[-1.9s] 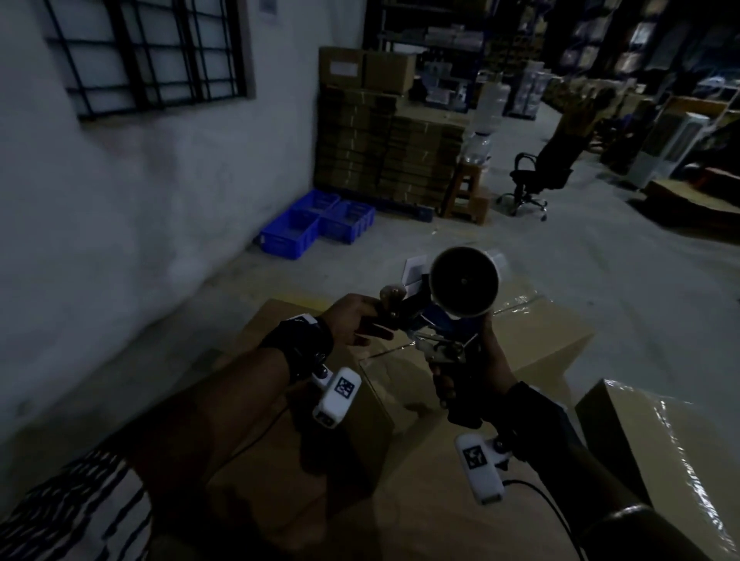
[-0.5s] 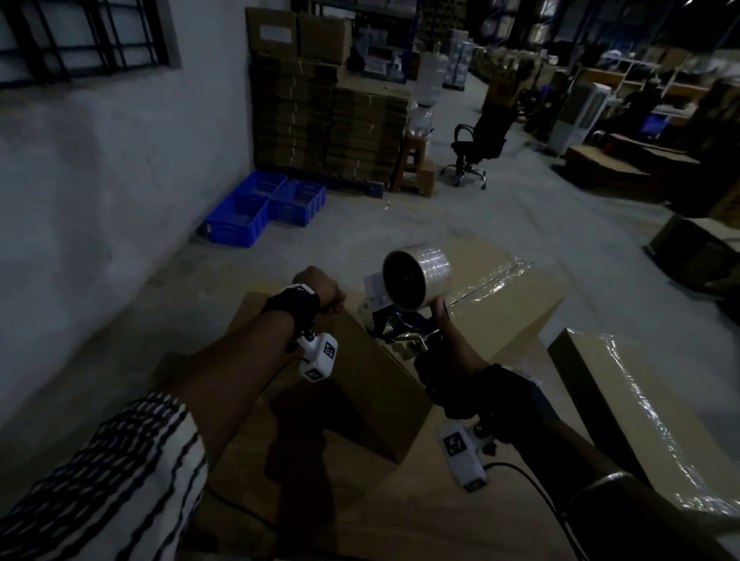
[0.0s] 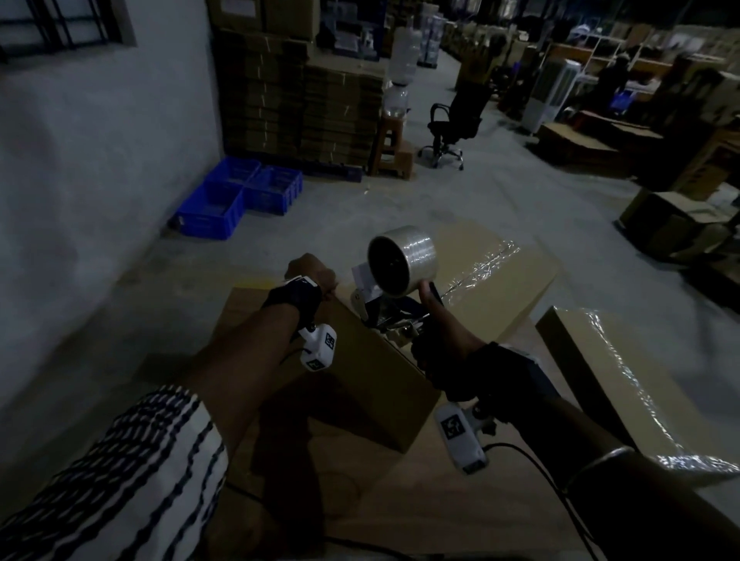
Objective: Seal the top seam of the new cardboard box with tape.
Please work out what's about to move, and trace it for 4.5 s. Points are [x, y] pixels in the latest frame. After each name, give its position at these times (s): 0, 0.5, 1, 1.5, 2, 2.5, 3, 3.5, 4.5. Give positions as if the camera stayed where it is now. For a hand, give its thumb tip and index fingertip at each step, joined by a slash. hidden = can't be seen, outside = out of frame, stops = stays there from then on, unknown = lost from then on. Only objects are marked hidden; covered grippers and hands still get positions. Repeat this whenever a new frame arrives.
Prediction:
handheld tape dispenser with clear tape roll: [395, 296] [391, 300] [388, 301] [388, 303] [390, 303] [391, 308] [423, 333] [431, 341] [431, 338]
left hand: [334, 281]/[329, 297] [334, 281]/[328, 296] [328, 284]/[326, 301] [331, 299]/[326, 304] [332, 283]/[326, 298] [347, 286]/[334, 304] [350, 285]/[333, 305] [346, 291]/[347, 294] [361, 329]/[373, 298]
right hand: [422, 283]/[395, 335] [416, 287]/[386, 312] [411, 289]/[382, 315] [417, 288]/[383, 318] [415, 288]/[381, 320] [418, 294]/[383, 327] [455, 321]/[456, 391] [465, 322]/[449, 393] [467, 321]/[445, 390]

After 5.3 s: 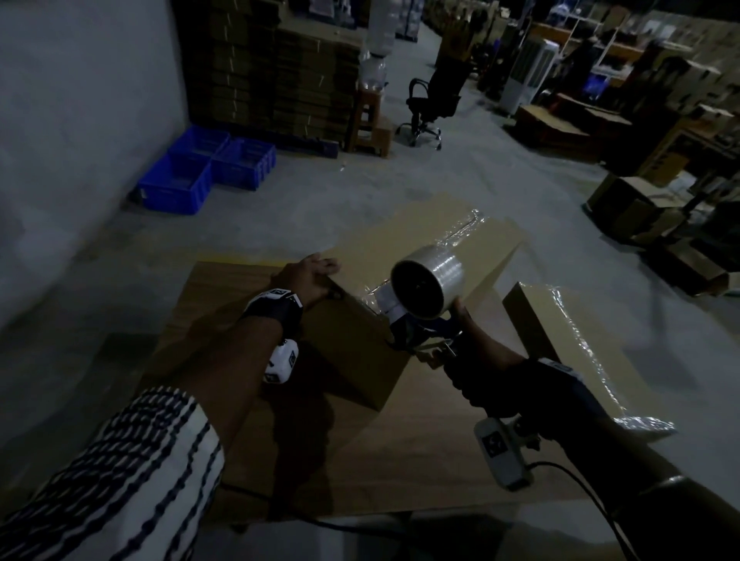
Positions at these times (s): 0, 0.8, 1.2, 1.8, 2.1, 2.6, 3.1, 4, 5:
handheld tape dispenser with clear tape roll: [421, 316] [437, 324] [450, 334] [484, 344] [488, 344] [513, 360] [512, 371] [511, 375] [552, 383]
long brown cardboard box: [410, 281] [417, 283] [417, 282] [425, 280] stops
left hand: [340, 298]/[342, 265] [351, 305]/[357, 282] [368, 310]/[382, 295] [403, 323]/[409, 293] [420, 337]/[420, 323] [413, 334]/[418, 316] [436, 331]/[429, 317] [449, 350]/[460, 327] [457, 341]/[484, 310]
right hand: [449, 298]/[455, 360] [463, 308]/[469, 373] [484, 317]/[479, 384] [517, 329]/[514, 398] [519, 328]/[521, 397] [545, 346]/[537, 413] [552, 362]/[544, 427] [549, 370]/[525, 424] [583, 388]/[561, 438]

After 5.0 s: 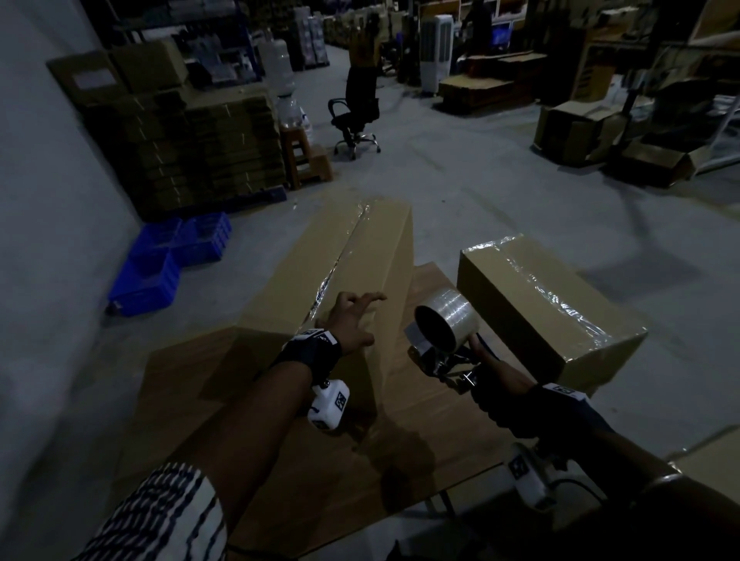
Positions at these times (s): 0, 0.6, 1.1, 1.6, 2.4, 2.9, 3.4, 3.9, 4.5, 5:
handheld tape dispenser with clear tape roll: [445, 346] [448, 345] [430, 340] [406, 335] [281, 326] [284, 298] [397, 215] [432, 207] [426, 222] [422, 220]
long brown cardboard box: [335, 291] [334, 292] [334, 292] [343, 305] [320, 353] [320, 354] [318, 339] stops
left hand: [369, 338]/[383, 299] [368, 330]/[370, 311] [378, 338]/[371, 303] [352, 386]/[362, 330] [204, 450]/[247, 399] [239, 325]/[249, 326] [345, 228]/[355, 233] [375, 223]/[387, 230] [399, 234]/[388, 241] [380, 226]/[380, 231]

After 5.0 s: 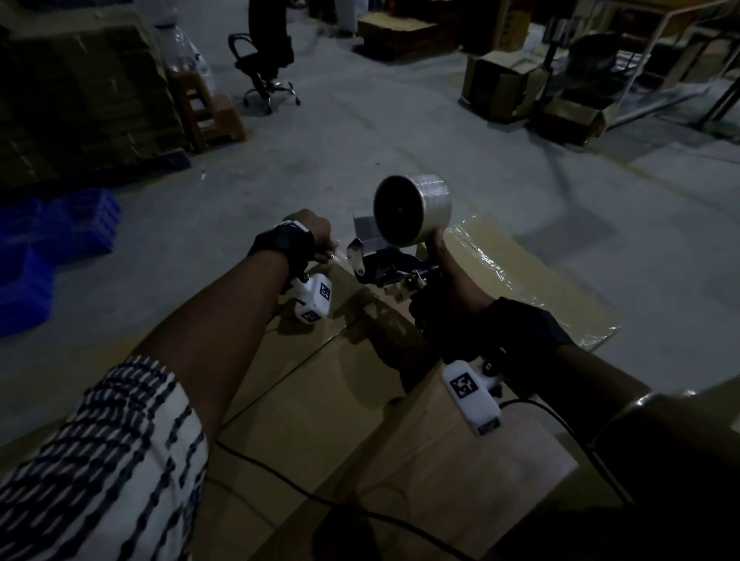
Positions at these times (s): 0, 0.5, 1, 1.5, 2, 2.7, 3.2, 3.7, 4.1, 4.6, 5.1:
handheld tape dispenser with clear tape roll: [400, 249] [394, 246] [396, 258] [393, 262] [395, 264] [426, 292] [429, 293] [432, 296] [472, 327] [466, 329] [453, 313]
long brown cardboard box: [264, 411] [264, 411] [264, 411] [264, 411] [264, 411] [264, 411] [264, 411] [264, 411] [272, 402] [264, 410] [240, 393]
left hand: [331, 243]/[332, 252] [324, 230]/[325, 246] [320, 241]/[320, 255] [320, 258]/[318, 261] [340, 260]/[314, 268] [336, 259]/[312, 263] [342, 271]/[350, 267] [342, 272]/[349, 268] [344, 272]/[354, 266] [385, 304]/[386, 298] [347, 287]/[351, 284]
right hand: [437, 232]/[401, 276] [429, 231]/[397, 274] [425, 235]/[406, 255] [420, 233]/[417, 244] [422, 231]/[417, 245] [468, 275]/[435, 301] [472, 274]/[443, 292] [478, 278]/[437, 327] [521, 303]/[506, 397] [517, 304]/[502, 401] [489, 292]/[479, 373]

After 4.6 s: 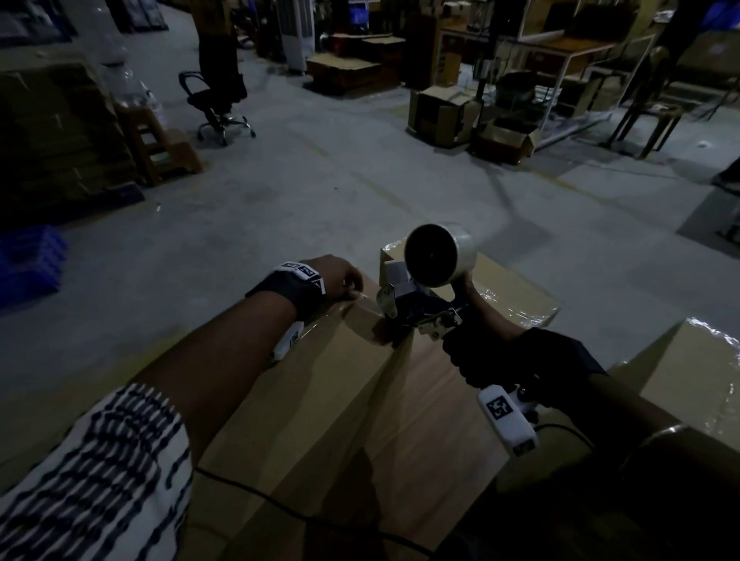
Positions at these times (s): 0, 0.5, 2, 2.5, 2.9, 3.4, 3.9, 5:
handheld tape dispenser with clear tape roll: [428, 293] [418, 283] [461, 305] [473, 305] [467, 324] [465, 327] [454, 326] [436, 350]
long brown cardboard box: [254, 399] [230, 385] [202, 421] [189, 423] stops
left hand: [358, 293]/[359, 289] [323, 283]/[326, 280] [352, 296]/[353, 288] [353, 298]/[354, 288] [361, 295]/[367, 288] [385, 310]/[380, 301] [393, 316]/[395, 313] [376, 298]/[368, 281]
right hand: [465, 268]/[461, 344] [443, 264]/[442, 331] [473, 291]/[476, 350] [483, 293]/[486, 351] [483, 310]/[446, 365] [479, 315]/[472, 371] [468, 315]/[459, 369] [437, 342]/[419, 356]

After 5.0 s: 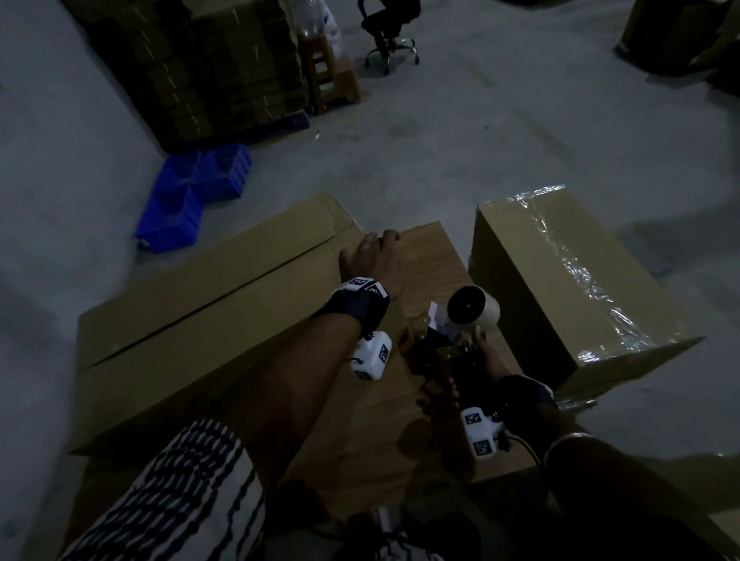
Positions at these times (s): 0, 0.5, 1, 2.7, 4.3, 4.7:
handheld tape dispenser with clear tape roll: [460, 330] [464, 336] [467, 339] [469, 350] stops
long brown cardboard box: [237, 318] [237, 318] [237, 318] [237, 318] [224, 320] [221, 317]
left hand: [398, 257]/[397, 237] [392, 284]/[409, 252] [393, 297]/[406, 287] [347, 258]/[342, 211] [329, 239]/[322, 227] [312, 226]/[312, 217]
right hand: [471, 322]/[443, 330] [477, 337]/[463, 354] [480, 355]/[484, 368] [377, 328]/[373, 308] unknown

